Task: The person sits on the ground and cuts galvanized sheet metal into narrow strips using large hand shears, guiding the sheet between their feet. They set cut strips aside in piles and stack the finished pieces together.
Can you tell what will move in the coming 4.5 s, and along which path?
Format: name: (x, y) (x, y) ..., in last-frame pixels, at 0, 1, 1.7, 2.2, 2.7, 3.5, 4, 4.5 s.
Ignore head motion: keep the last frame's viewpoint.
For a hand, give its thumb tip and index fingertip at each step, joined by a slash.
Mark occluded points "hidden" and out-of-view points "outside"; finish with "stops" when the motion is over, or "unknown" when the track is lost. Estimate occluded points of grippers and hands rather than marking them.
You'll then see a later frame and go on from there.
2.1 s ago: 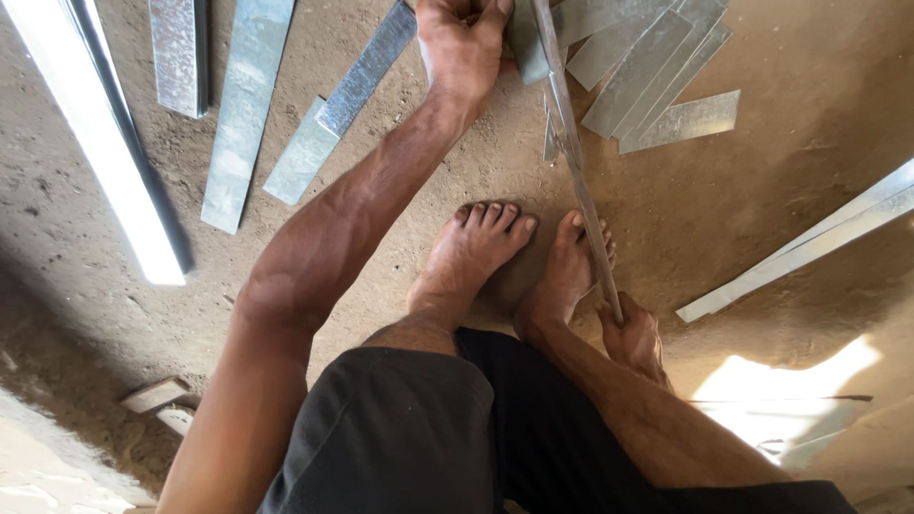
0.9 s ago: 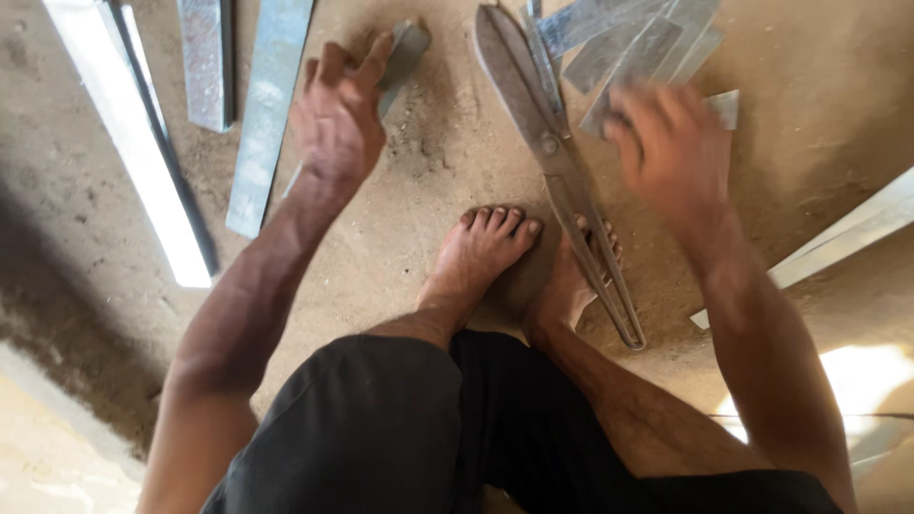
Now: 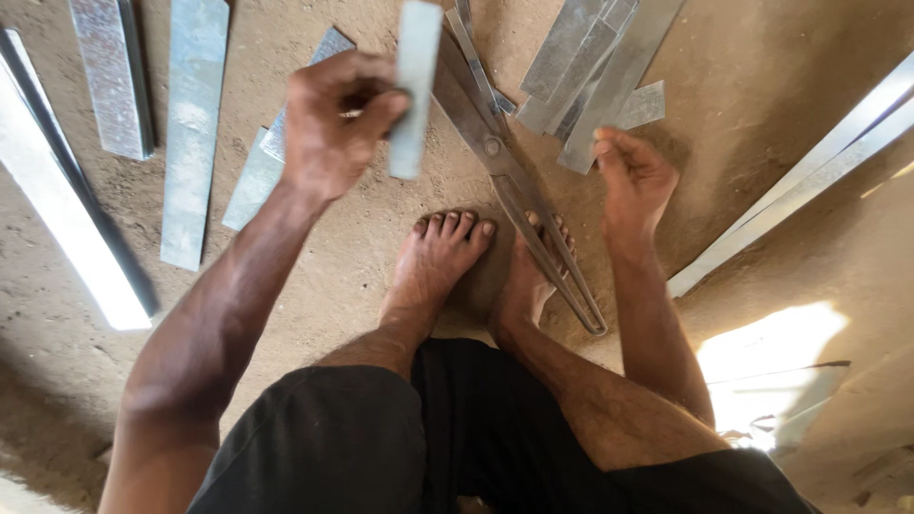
large hand shears: (494, 148) (494, 148) (496, 157) (518, 141) (513, 146) stops
short metal template strip: (414, 89) (522, 167) (490, 85) (332, 45) (402, 75) (398, 42) (430, 48) (460, 54)
medium galvanized strip: (626, 74) (532, 94) (516, 72) (354, 50) (423, 79) (487, 23) stops
left hand: (399, 94)/(406, 80) (515, 172)/(506, 111) (467, 77)/(489, 34) (384, 58)/(394, 41) (396, 70)/(394, 62) (378, 22)/outside unknown
right hand: (598, 148)/(603, 130) (514, 242)/(529, 192) (540, 259)/(577, 216) (567, 298)/(573, 291) (567, 294)/(572, 288) (568, 297)/(579, 274) (574, 301)/(578, 286) (563, 289)/(573, 303)

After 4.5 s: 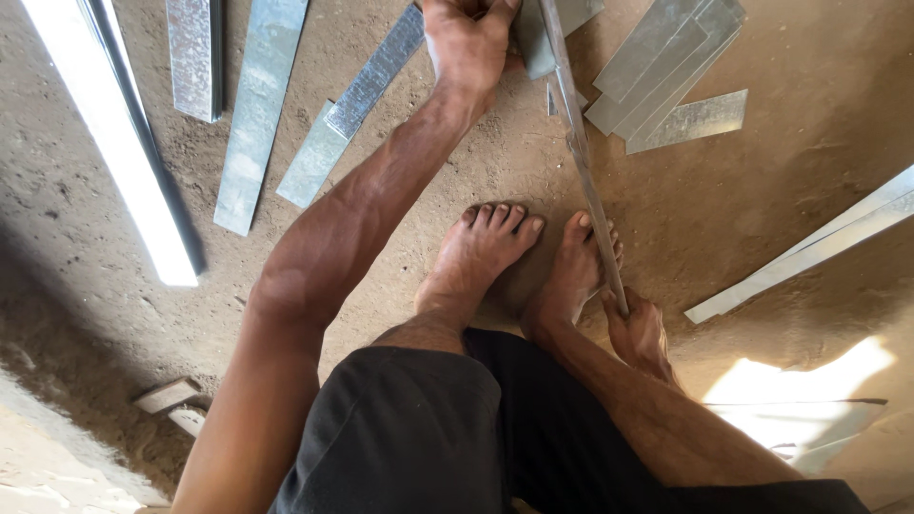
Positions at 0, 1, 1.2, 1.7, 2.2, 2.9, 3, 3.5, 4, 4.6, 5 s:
large hand shears: (576, 140) (547, 143) (541, 129) (541, 129) (541, 129) (541, 129) (541, 129) (541, 129) (541, 129) (552, 148) (586, 143)
short metal template strip: (534, 43) (456, 25) (365, 60) (363, 49) (438, 61) (617, 173) (635, 172) (632, 172) (629, 175) (480, 45) (451, 33)
long galvanized strip: (814, 254) (814, 254) (814, 254) (873, 213) outside (745, 61) (737, 64) (706, 89) (703, 90) outside outside
left hand: outside (392, 65)/(431, 26) (335, 83)/(357, 38) (341, 94)/(333, 55) (429, 69)/(437, 41) (614, 173)/(637, 134) (625, 172)/(648, 136) (616, 174)/(641, 112) (619, 168)/(652, 100) (477, 40)/outside (452, 28)/outside
right hand: (605, 294)/(612, 309) (604, 302)/(622, 299) (732, 274)/(760, 282) (772, 267)/(773, 273) (845, 251)/(863, 240) (682, 137)/(693, 108) (652, 180)/(691, 134) (575, 236)/(614, 202) (572, 236)/(621, 193) (591, 298)/(628, 279) (614, 328)/(621, 308)

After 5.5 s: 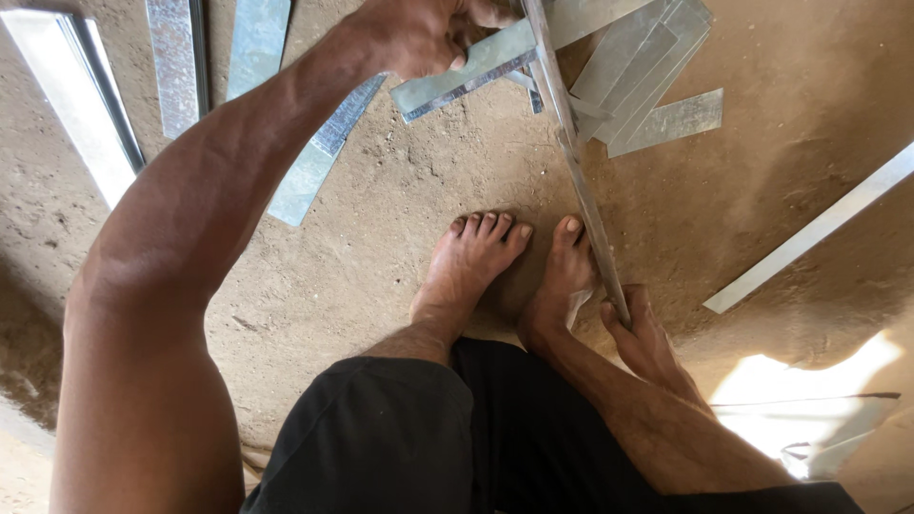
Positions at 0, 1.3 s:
short metal template strip: (464, 70) (526, 40)
left hand: (462, 63)/(500, 19) outside

